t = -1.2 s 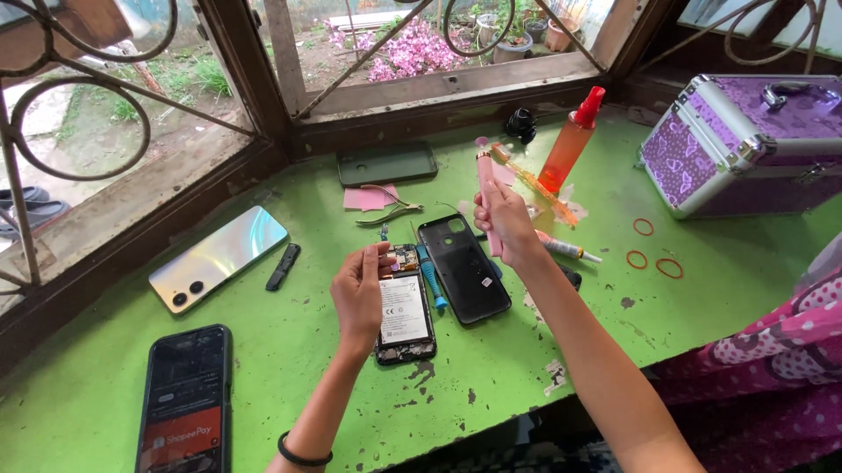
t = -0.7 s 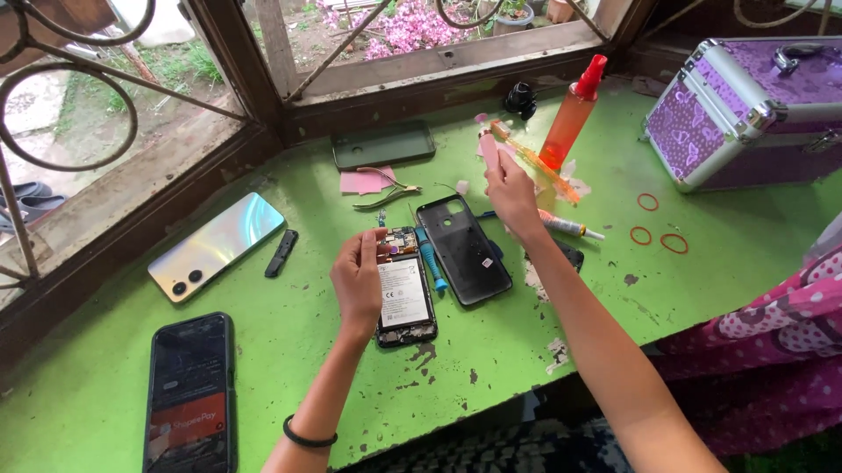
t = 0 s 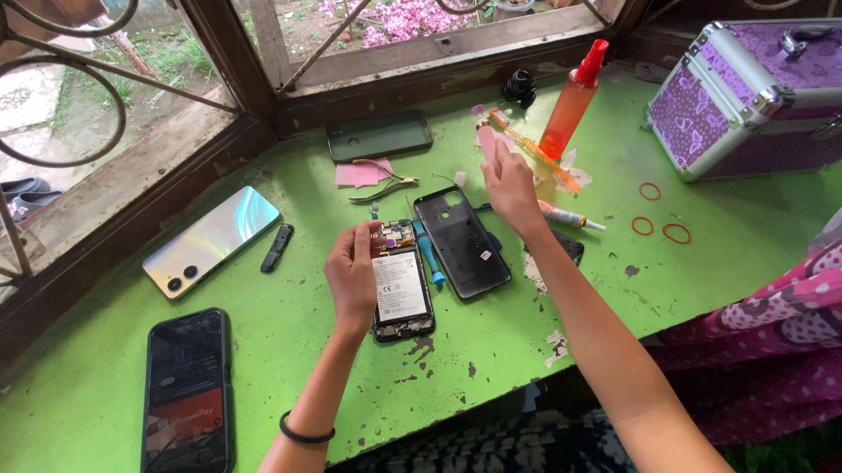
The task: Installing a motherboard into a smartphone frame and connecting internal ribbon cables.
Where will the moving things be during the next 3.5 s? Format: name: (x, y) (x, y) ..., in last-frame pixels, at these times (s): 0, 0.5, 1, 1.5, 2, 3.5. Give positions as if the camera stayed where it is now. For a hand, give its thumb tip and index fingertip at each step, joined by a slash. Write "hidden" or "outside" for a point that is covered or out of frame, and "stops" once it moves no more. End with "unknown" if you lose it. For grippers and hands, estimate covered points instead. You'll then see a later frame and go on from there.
small circuit board with thin black wire: (374, 210) (374, 216) (400, 218) (442, 171) (450, 172) (418, 345)
opened smartphone with exposed battery: (399, 281) (399, 281) (399, 281) (399, 281) (406, 311) (389, 301)
left hand: (360, 231)/(378, 225) (369, 235)/(369, 220) (388, 225)/(376, 209) (371, 236)/(365, 213) (363, 283)/(347, 253) (405, 366)/(407, 352)
right hand: (484, 164)/(498, 140) (479, 176)/(483, 151) (403, 217)/(398, 191) (450, 164)/(453, 167) (450, 164)/(461, 168) (448, 343)/(432, 337)

